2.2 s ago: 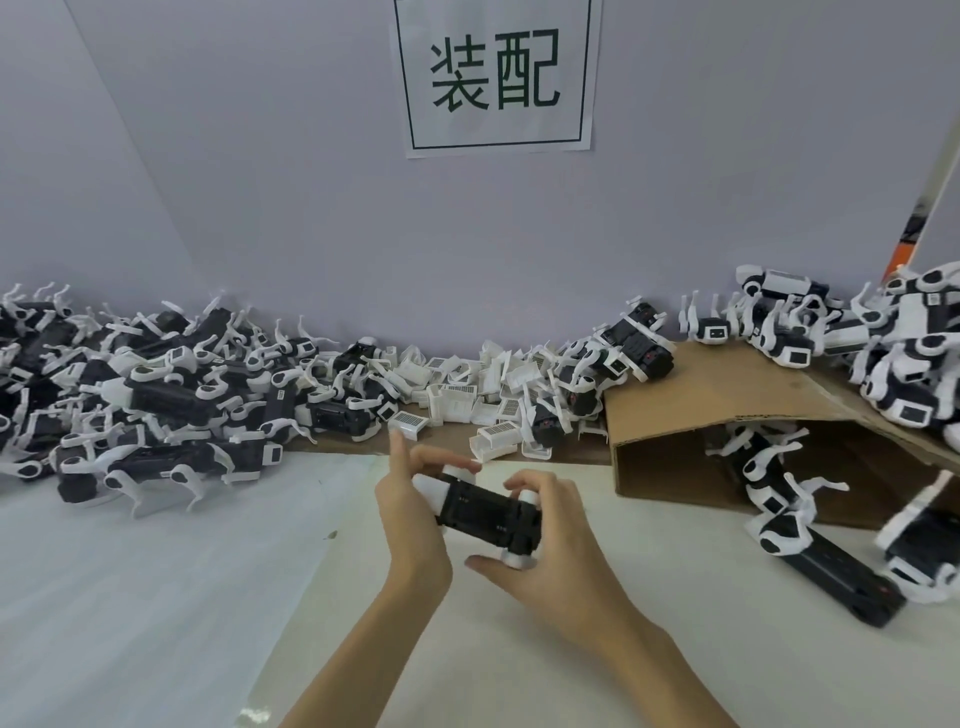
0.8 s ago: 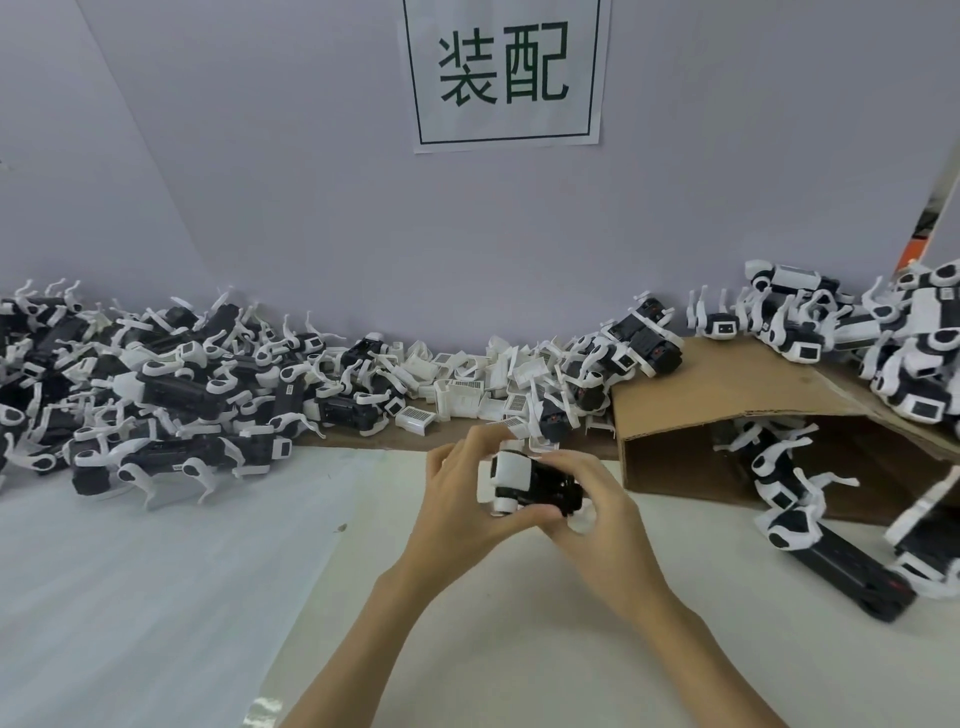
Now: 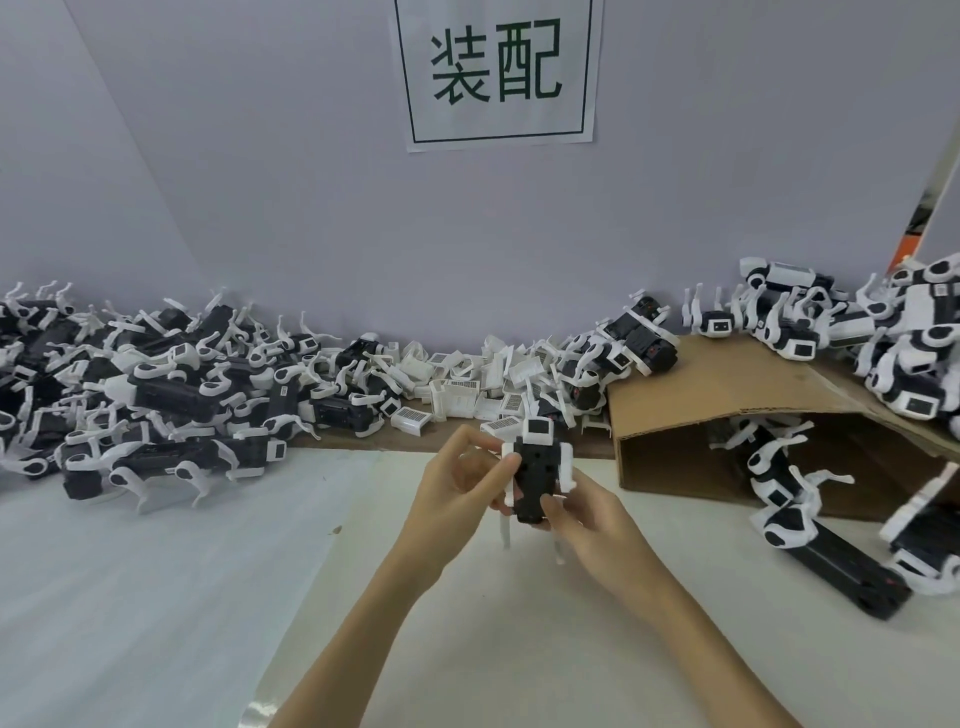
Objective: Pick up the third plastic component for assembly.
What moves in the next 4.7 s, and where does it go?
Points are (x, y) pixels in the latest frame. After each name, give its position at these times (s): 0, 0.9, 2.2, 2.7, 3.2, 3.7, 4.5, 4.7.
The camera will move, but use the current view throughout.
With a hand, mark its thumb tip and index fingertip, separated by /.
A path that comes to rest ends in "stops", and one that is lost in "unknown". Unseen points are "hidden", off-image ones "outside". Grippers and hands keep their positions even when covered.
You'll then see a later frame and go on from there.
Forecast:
black and white robot dog: (535, 473) (474, 485) (458, 496) (464, 503) (495, 491) (504, 496) (516, 502) (519, 501)
white vented plastic cover: hidden hidden (547, 472) (574, 470) (584, 475) (572, 488) (542, 513) (544, 512)
left hand: (514, 456)/(503, 461) (416, 419)/(458, 448) (395, 434)/(440, 464) (409, 436)/(449, 468) (459, 442)/(475, 461) (466, 434)/(484, 466) (539, 481)/(514, 452) (538, 479)/(512, 443)
right hand: (537, 490)/(526, 464) (475, 541)/(506, 473) (547, 474)/(544, 476) (584, 468)/(579, 480) (585, 462)/(578, 465) (530, 500)/(550, 463) (497, 527)/(516, 465) (495, 525)/(511, 458)

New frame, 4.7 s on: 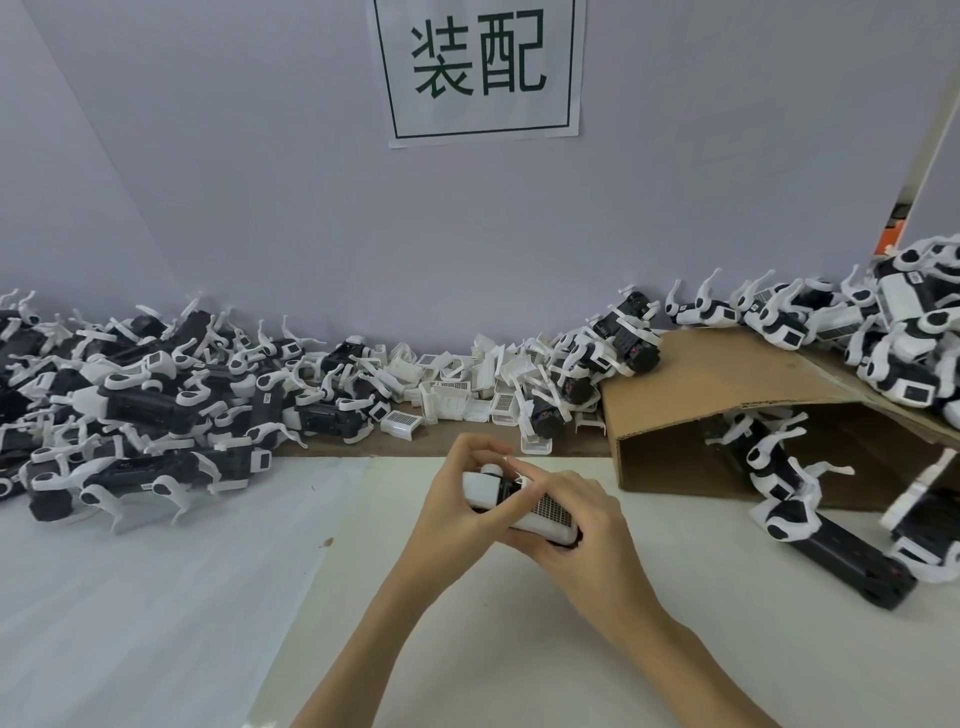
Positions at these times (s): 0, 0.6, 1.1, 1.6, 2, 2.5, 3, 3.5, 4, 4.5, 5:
black and white robot dog: (519, 504) (516, 504) (511, 504) (510, 506) (516, 506) (531, 498) (530, 512) (516, 486) (538, 472) (545, 486) (539, 496)
white vented plastic cover: (546, 515) (538, 512) (531, 512) (528, 512) (527, 509) (536, 504) (540, 518) (527, 484) (552, 464) (549, 489) (547, 504)
left hand: (539, 481)/(510, 444) (530, 474)/(512, 441) (530, 483)/(510, 445) (521, 466)/(511, 448) (526, 487)/(510, 434) (538, 525)/(519, 473) (539, 522)/(521, 492) (516, 445)/(526, 483) (532, 463)/(533, 464) (514, 490)/(501, 440) (539, 470)/(528, 455)
right hand: (495, 530)/(509, 460) (500, 532)/(508, 456) (507, 530)/(523, 446) (510, 527)/(504, 471) (529, 496)/(511, 473) (530, 526)/(540, 481) (527, 539)/(535, 497) (542, 523)/(533, 454) (544, 506)/(551, 456) (542, 509)/(556, 474) (542, 498)/(542, 470)

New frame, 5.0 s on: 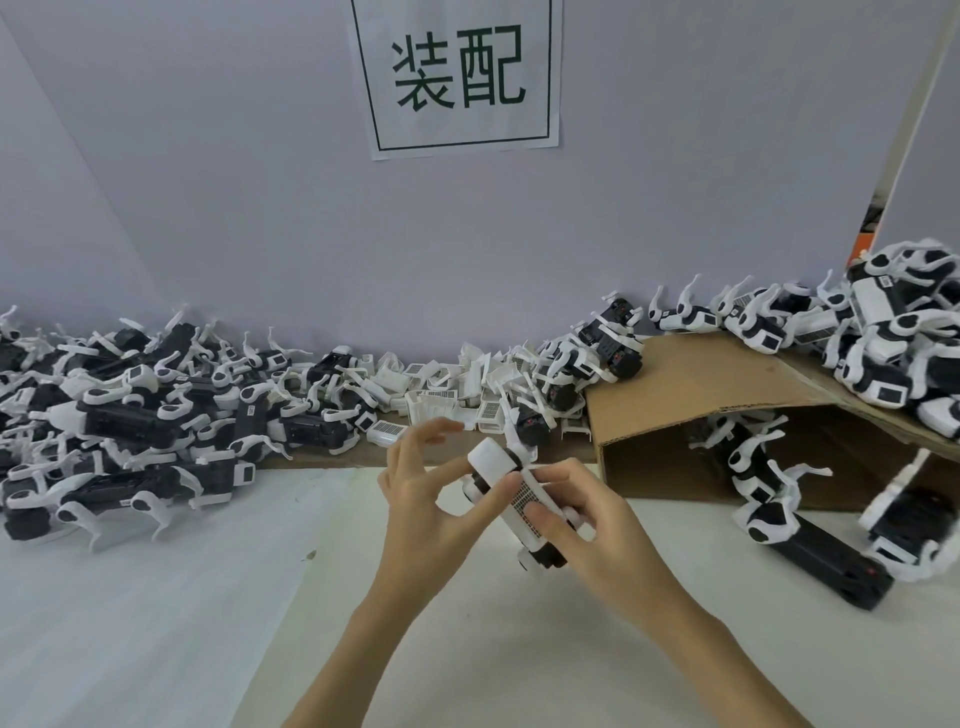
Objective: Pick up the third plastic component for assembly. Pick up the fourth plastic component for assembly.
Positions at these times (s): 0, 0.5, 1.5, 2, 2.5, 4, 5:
black and white robot dog: (312, 432) (312, 432) (312, 432) (322, 418) (485, 433) (522, 493) (538, 497)
left hand: (517, 478)/(508, 463) (518, 501)/(506, 465) (445, 482)/(448, 480) (336, 450)/(345, 418) (484, 430)/(457, 430) (492, 474)/(500, 460) (479, 460)/(525, 493)
right hand: (522, 506)/(522, 478) (523, 528)/(515, 463) (529, 484)/(500, 484) (543, 469)/(512, 476) (552, 464)/(554, 451) (544, 484)/(541, 466) (528, 471)/(519, 475)

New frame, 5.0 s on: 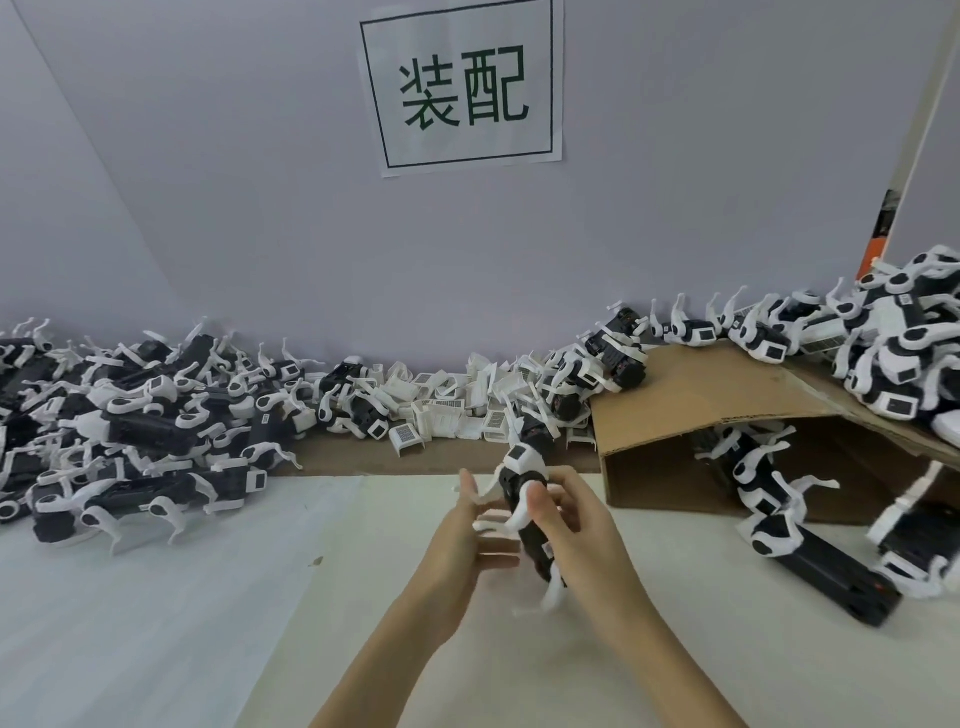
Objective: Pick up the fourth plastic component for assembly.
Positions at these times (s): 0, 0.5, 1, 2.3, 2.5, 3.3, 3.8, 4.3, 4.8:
black and white robot dog: (531, 507) (496, 501) (462, 528) (470, 500) (418, 475) (429, 491) (469, 509) (499, 539) (496, 532)
white vented plastic cover: hidden hidden (542, 512) (542, 512) (542, 512) (547, 508) (575, 500) (512, 522) (505, 518)
left hand: (479, 470)/(526, 502) (448, 448)/(478, 469) (393, 436)/(442, 476) (454, 449)/(455, 473) (378, 450)/(407, 481) (401, 462)/(409, 484) (443, 455)/(438, 497) (479, 469)/(486, 501) (480, 468)/(481, 505)
right hand: (524, 481)/(517, 485) (474, 536)/(506, 465) (437, 582)/(460, 504) (510, 495)/(499, 499) (560, 514)/(524, 469) (527, 519)/(563, 478) (591, 461)/(564, 475) (492, 557)/(492, 479) (495, 554)/(508, 498)

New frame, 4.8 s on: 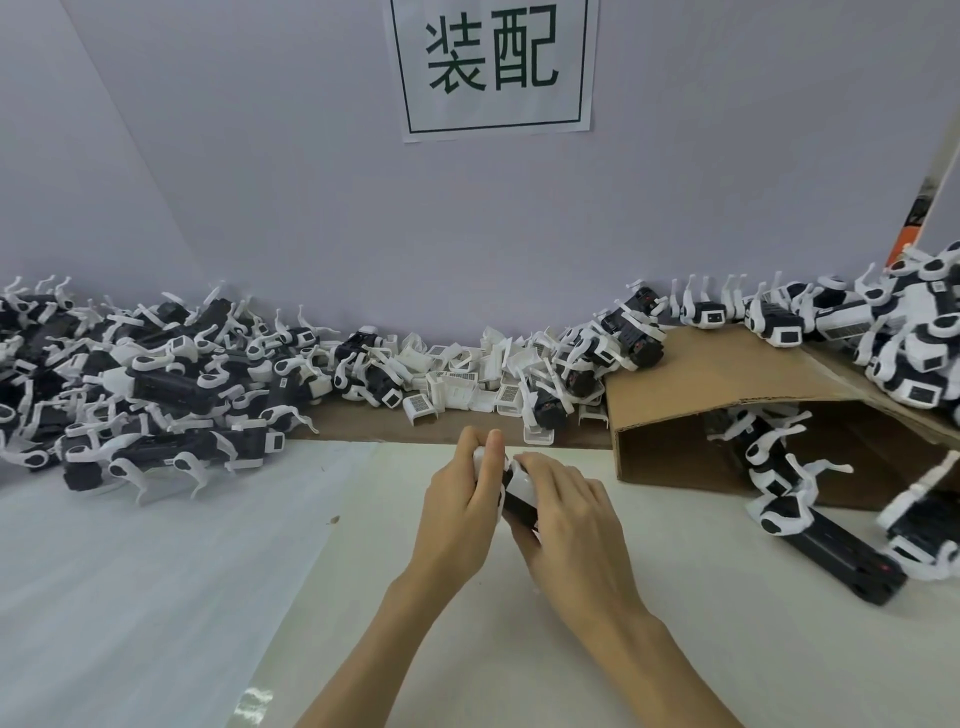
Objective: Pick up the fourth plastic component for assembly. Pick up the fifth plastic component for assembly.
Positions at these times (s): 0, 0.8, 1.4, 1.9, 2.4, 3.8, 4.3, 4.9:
black and white robot dog: (513, 497) (513, 490) (510, 487) (518, 506) (516, 466) (763, 314) stops
white vented plastic cover: (521, 485) (520, 476) (517, 474) (527, 496) (532, 468) hidden hidden hidden
left hand: (501, 434)/(497, 472) (493, 425)/(485, 469) (488, 424)/(478, 468) (483, 439)/(500, 447) (520, 453)/(498, 450) (437, 429)/(468, 461) (416, 396)/(401, 380) (396, 409)/(396, 407)
right hand: (508, 520)/(523, 467) (506, 516)/(528, 462) (505, 514)/(516, 463) (536, 486)/(520, 507) (519, 488)/(534, 443) (542, 451)/(513, 458) (553, 446)/(526, 451) (551, 444)/(523, 453)

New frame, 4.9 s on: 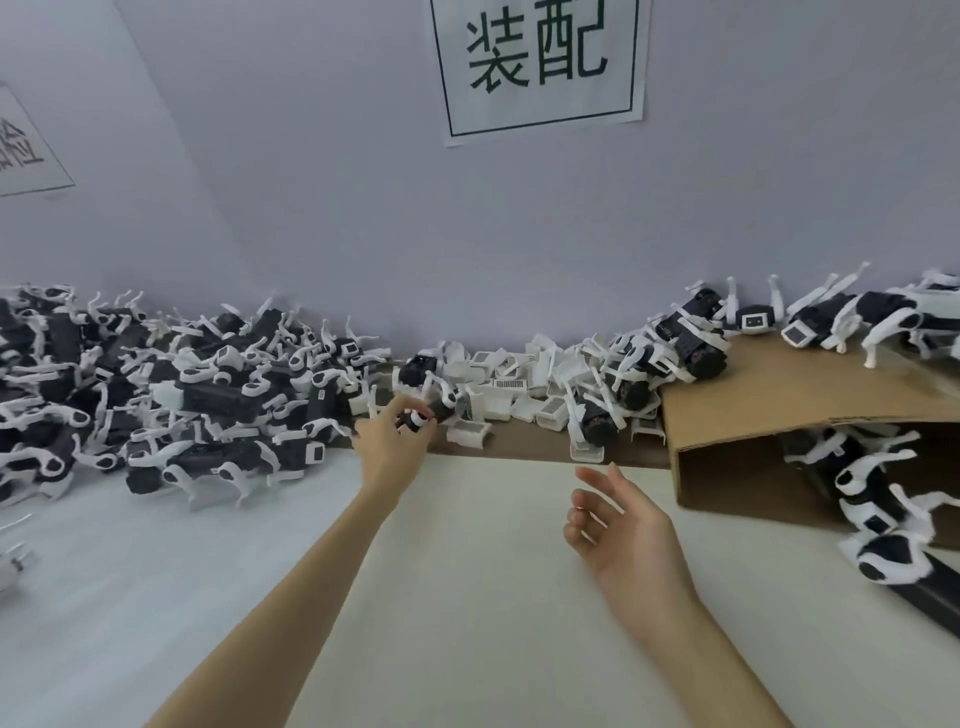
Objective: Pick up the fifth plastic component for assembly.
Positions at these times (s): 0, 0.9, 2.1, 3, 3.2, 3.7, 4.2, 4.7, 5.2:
black and white robot dog: (417, 414) (566, 453) (558, 493) (548, 500) (557, 534) (540, 513) (526, 486) (558, 502) (552, 508)
left hand: (435, 421)/(435, 419) (538, 486)/(524, 481) (513, 457)/(523, 441) (478, 445)/(520, 426) (549, 494)/(571, 478) (523, 486)/(546, 472) (514, 460)/(511, 466) (570, 482)/(529, 487) (518, 452)/(537, 495)
right hand: (600, 465)/(569, 473) (636, 453)/(599, 455) (583, 508)/(599, 439) (564, 518)/(570, 467) (562, 551)/(556, 475) (561, 524)/(560, 469) (561, 497)/(564, 473) (550, 533)/(551, 479) (561, 534)/(571, 485)

